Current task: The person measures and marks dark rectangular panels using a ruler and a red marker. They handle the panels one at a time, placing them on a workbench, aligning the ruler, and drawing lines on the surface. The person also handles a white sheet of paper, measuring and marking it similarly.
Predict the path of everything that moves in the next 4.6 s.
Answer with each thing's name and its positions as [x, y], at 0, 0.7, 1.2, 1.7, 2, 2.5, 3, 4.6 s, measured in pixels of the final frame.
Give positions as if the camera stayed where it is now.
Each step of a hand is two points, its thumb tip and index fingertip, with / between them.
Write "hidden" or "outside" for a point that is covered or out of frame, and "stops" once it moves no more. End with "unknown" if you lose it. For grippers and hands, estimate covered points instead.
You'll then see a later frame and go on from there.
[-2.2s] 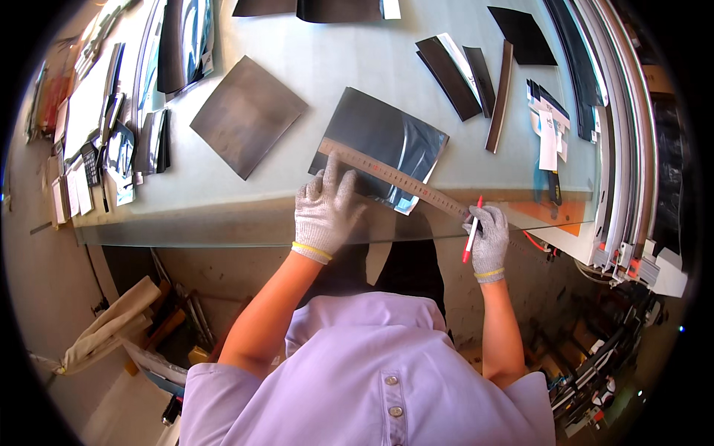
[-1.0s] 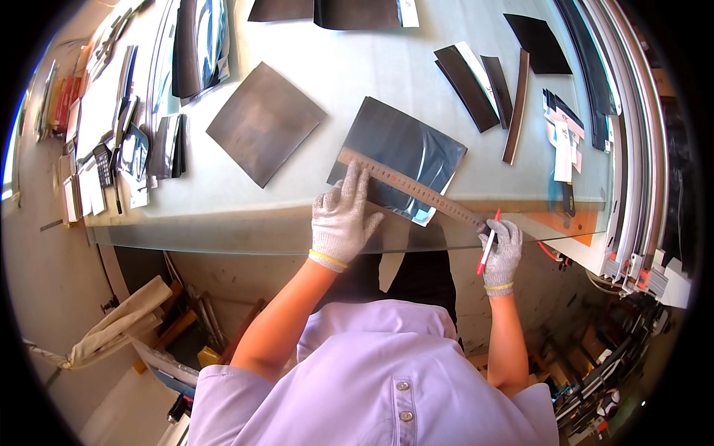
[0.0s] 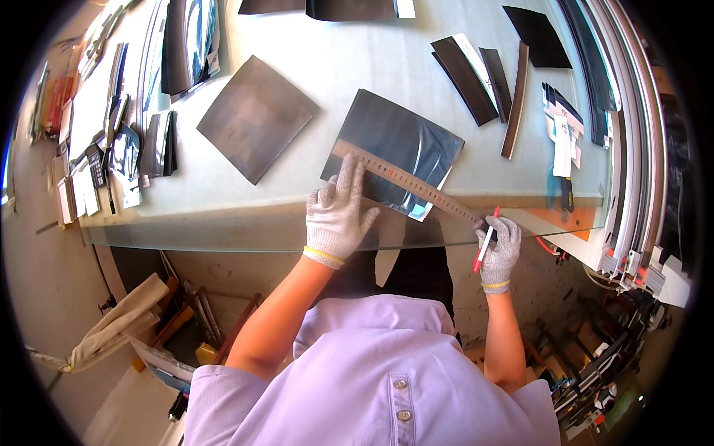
stack of dark film panels with white backing: [394, 153] [394, 153] [394, 153] [394, 153] [396, 158] [397, 217] [379, 166] [386, 168]
long graduated steel ruler: [450, 205] [455, 207] [453, 206] [455, 209] [456, 220] [529, 165] [519, 154] [473, 167]
red and white marker: [485, 240] [449, 235] [444, 236] [489, 247] [491, 259] [522, 245] [531, 248] [509, 197]
left hand: [368, 213]/[358, 162] [363, 210]/[353, 163] [363, 211]/[352, 163] [362, 213]/[352, 164] [365, 215]/[354, 165] [347, 242]/[361, 226] [352, 127]/[362, 111] [369, 191]/[353, 144]
right hand: [478, 233]/[489, 221] [432, 213]/[439, 210] [427, 212]/[433, 212] [481, 229]/[491, 221] [488, 249]/[491, 238] [512, 225]/[531, 210] [521, 229]/[535, 212] [506, 192]/[509, 175]

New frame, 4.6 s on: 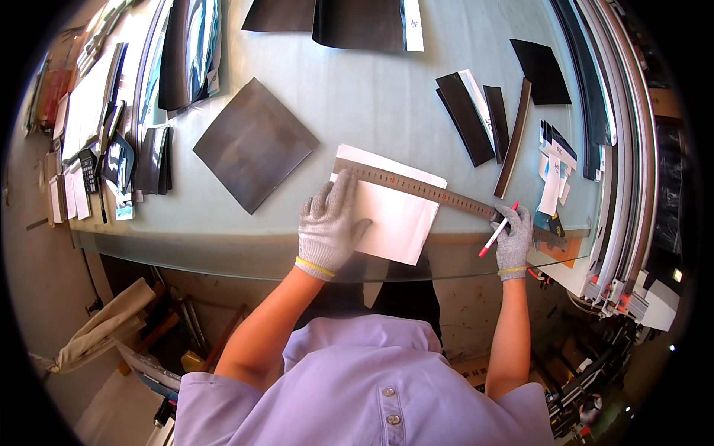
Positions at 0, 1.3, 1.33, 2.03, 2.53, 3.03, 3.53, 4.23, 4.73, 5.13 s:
long graduated steel ruler: [465, 204] [462, 205] [462, 205] [468, 205] [453, 214] [439, 248] stops
red and white marker: [498, 231] [463, 214] [463, 214] [479, 215] [482, 257] [460, 273] [459, 274] [458, 290] [437, 286] [437, 285]
left hand: [362, 223]/[350, 178] [356, 220]/[344, 176] [356, 220]/[343, 176] [354, 213]/[343, 174] [340, 266]/[343, 236] [345, 265]/[346, 235] [346, 266]/[347, 235] [340, 264]/[342, 229] [334, 264]/[336, 230] [332, 264]/[335, 229]
right hand: [495, 226]/[500, 210] [439, 192]/[443, 194] [439, 192]/[443, 193] [469, 211]/[472, 192] [467, 248]/[476, 227] [454, 265]/[456, 246] [455, 265]/[456, 247] [443, 269]/[447, 251] [412, 261]/[419, 259] [411, 260]/[417, 260]

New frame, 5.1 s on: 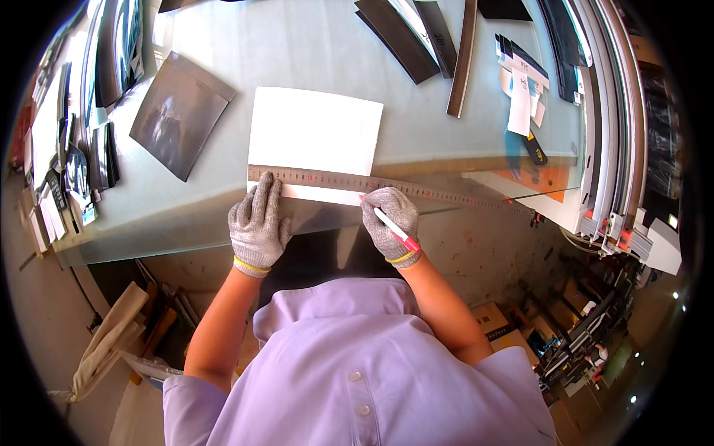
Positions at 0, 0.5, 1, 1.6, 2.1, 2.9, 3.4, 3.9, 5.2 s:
stack of dark film panels with white backing: [314, 145] [314, 145] [314, 145] [313, 143] [384, 185] [367, 151] [370, 113] [368, 119] [423, 83]
long graduated steel ruler: [393, 187] [393, 188] [427, 147] [461, 121] stops
red and white marker: [390, 225] [401, 211] [434, 173] [454, 137] stops
left hand: [281, 220]/[275, 181] [280, 219]/[273, 181] [282, 216]/[275, 180] [295, 122]/[290, 81] [343, 190]/[326, 147] [332, 147]/[320, 139] [323, 147]/[318, 133] [373, 153]/[366, 141] [494, 209]/[435, 98]
right hand: [363, 202]/[368, 200] [389, 200]/[392, 181] [426, 157]/[433, 141] [413, 226]/[411, 228] [406, 221]/[404, 221] [405, 159]/[409, 158] [395, 152]/[404, 151] [380, 167]/[376, 165] [423, 178]/[402, 148]

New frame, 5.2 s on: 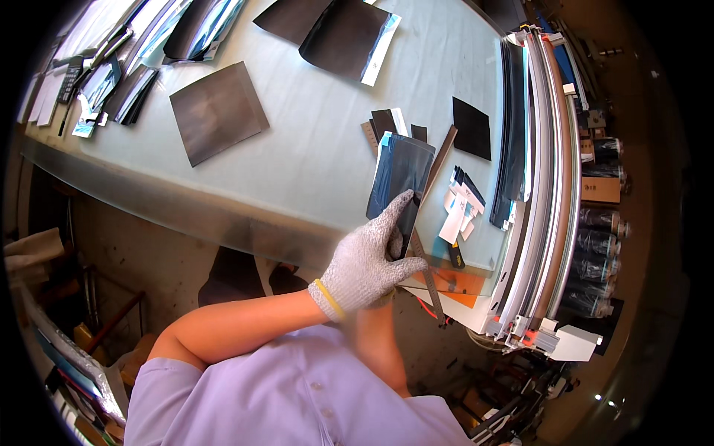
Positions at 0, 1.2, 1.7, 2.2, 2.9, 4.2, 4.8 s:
stack of dark film panels with white backing: [399, 182] [309, 179] [303, 180] stops
plain brown metal straightedge: [440, 163] [440, 163] [436, 165] [346, 174] [338, 179] [346, 173] [345, 173]
left hand: [421, 263]/[405, 191] [310, 187]/[308, 168] [302, 185]/[312, 164] [303, 187]/[318, 163] [314, 184]/[314, 162] [319, 190]/[322, 154] [318, 190]/[322, 154]
right hand: [375, 242]/[365, 220] [315, 221]/[311, 231] [416, 184]/[434, 190] [347, 225]/[353, 215] [341, 257]/[345, 239] stops

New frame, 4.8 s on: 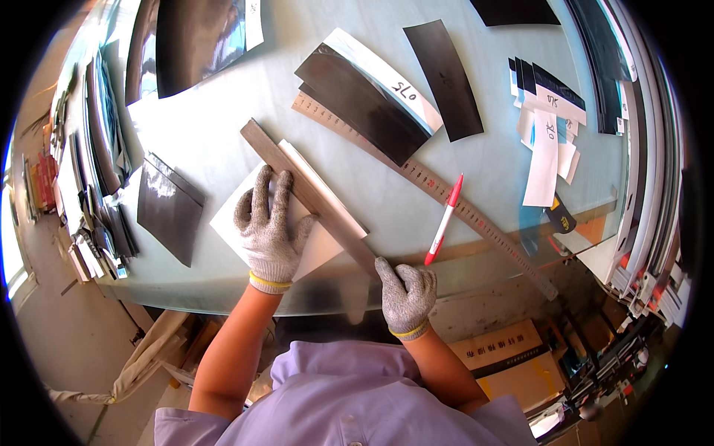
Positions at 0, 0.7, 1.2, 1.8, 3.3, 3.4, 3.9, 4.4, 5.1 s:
plain brown metal straightedge: [312, 197] [311, 197] [310, 196] [316, 202] [323, 193] stops
yellow and black utility knife: [557, 213] [557, 213] [557, 213] [557, 213] [302, 190] [312, 202] [373, 269] [326, 224] [368, 262]
left hand: [312, 214]/[284, 173] [312, 218]/[284, 176] [311, 217]/[285, 173] [324, 219]/[282, 162] [331, 198]/[301, 153] [330, 197]/[302, 153] [336, 208]/[307, 174] [345, 214]/[302, 154] [346, 217]/[303, 157]
right hand: [389, 272]/[379, 256] [389, 274]/[381, 256] [389, 271]/[381, 255] [384, 261]/[379, 250] [334, 179]/[310, 138] [344, 192]/[323, 151] [408, 270]/[387, 231] [380, 212]/[351, 160] [405, 266]/[385, 227]

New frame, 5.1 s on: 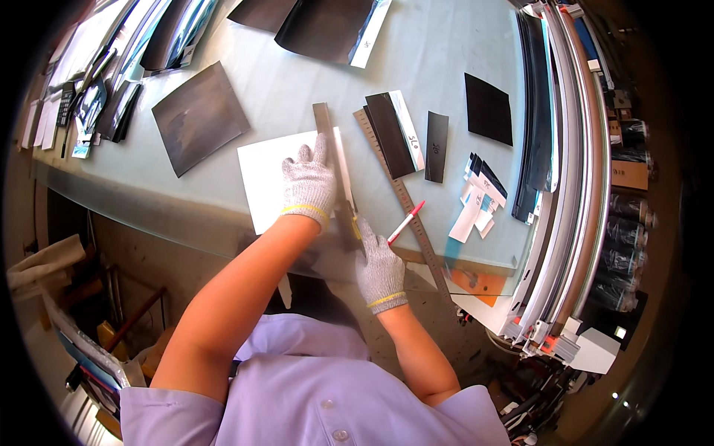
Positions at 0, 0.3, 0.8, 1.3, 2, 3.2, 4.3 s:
stack of dark film panels with white backing: [293, 180] [293, 180] [293, 180] [293, 180] [293, 180] [293, 180] [290, 248]
plain brown metal straightedge: [335, 175] [336, 176] [334, 176] [336, 171] [370, 169] stops
yellow and black utility knife: [356, 227] [388, 224] [400, 164] [450, 193] stops
narrow white offcut strips: [344, 169] [362, 158] [396, 145] stops
dark film sample with white numbered edge: [395, 134] [395, 134] [395, 134] [395, 134] [399, 130] [468, 130] [467, 138]
left hand: [328, 206]/[323, 149] [326, 199]/[321, 150] [325, 202]/[319, 146] [331, 202]/[325, 141] [295, 191]/[289, 151] [296, 191]/[289, 153] [248, 224]/[259, 208]
right hand: [362, 254]/[362, 217] [381, 241]/[396, 209] [388, 179]/[409, 153] [342, 211]/[365, 191] [388, 173]/[408, 162] [418, 171]/[434, 161] [331, 270]/[327, 250]

